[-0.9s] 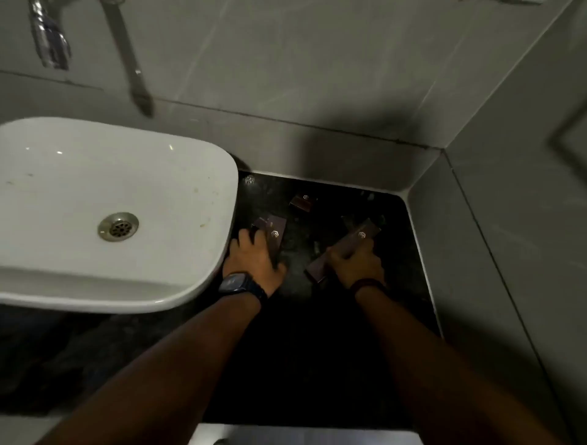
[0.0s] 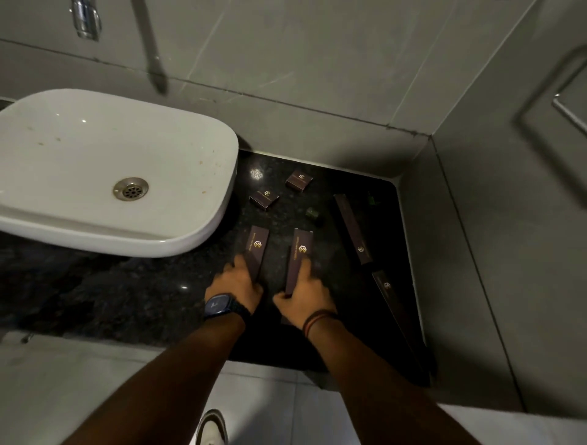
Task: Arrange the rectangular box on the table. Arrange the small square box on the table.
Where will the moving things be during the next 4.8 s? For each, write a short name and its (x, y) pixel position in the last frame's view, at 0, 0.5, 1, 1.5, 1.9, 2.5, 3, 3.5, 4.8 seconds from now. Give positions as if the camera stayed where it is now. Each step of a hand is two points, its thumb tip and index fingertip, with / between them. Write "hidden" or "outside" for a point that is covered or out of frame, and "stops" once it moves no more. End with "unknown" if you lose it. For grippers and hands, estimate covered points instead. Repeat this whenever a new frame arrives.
wide long brown box: (252, 260) (247, 275) (239, 279) stops
wide long brown box: (297, 269) (293, 291) stops
narrow long brown box: (352, 228) (352, 228) (355, 226) (368, 244) (353, 309) (349, 296) stops
narrow long brown box: (394, 306) (394, 306) (387, 296) (416, 274) (420, 263) (382, 309) stops
small yellow-green bottle: (314, 215) (314, 215) (314, 215) (314, 215) (314, 215) (314, 215) (314, 215) hidden (354, 237)
small dark green bottle: (372, 199) (372, 199) (372, 199) (372, 199) (372, 199) (372, 199) (372, 199) (369, 209) (382, 235)
left hand: (260, 285)/(240, 262) (262, 299)/(232, 279) (368, 238)/(341, 228) (367, 259)/(350, 249) (356, 274)/(361, 259) (363, 312)/(343, 292) (355, 270)/(335, 255) (326, 221)/(321, 202) (356, 248)/(350, 209)
right hand: (277, 296)/(305, 257) (274, 315)/(298, 280) (374, 311)/(403, 289) (400, 277)/(413, 278) (408, 261)/(421, 261) (371, 314)/(386, 304) (391, 271)/(405, 269) (376, 208)/(375, 191) (374, 229)/(386, 221)

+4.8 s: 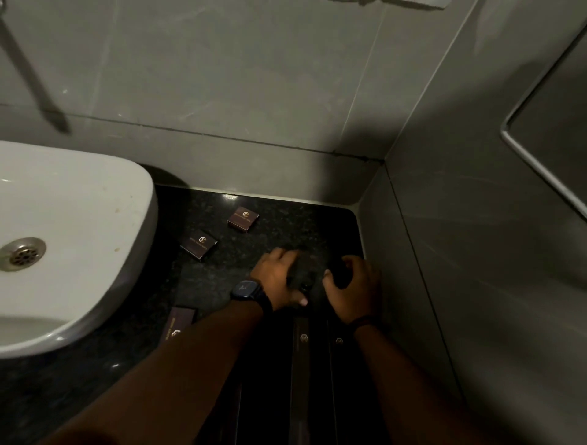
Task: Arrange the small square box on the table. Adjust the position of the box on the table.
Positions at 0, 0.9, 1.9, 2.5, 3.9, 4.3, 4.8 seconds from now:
wide long brown box: (177, 326) (177, 326) (177, 326) (179, 339) (170, 352) stops
wide long brown box: (230, 367) (230, 367) (230, 367) (237, 354) (232, 328) stops
narrow long brown box: (301, 376) (301, 376) (301, 376) (301, 376) (299, 361) (298, 377) (298, 377)
small square brown box: (243, 218) (243, 224) (246, 267) stops
small dark green bottle: (341, 274) hidden hidden hidden (336, 294) (336, 294) (338, 278)
left hand: (306, 302)/(298, 252) (210, 247)/(206, 232) (212, 277)/(208, 236) (188, 393)/(159, 339) (313, 404)/(287, 376) (315, 359)/(285, 328) (319, 285)/(313, 270)
right hand: (326, 276)/(340, 264) (238, 238)/(248, 218) (234, 283)/(243, 248) (209, 392)/(238, 332) (324, 394)/(346, 372) (336, 334)/(358, 322) (328, 286)/(338, 273)

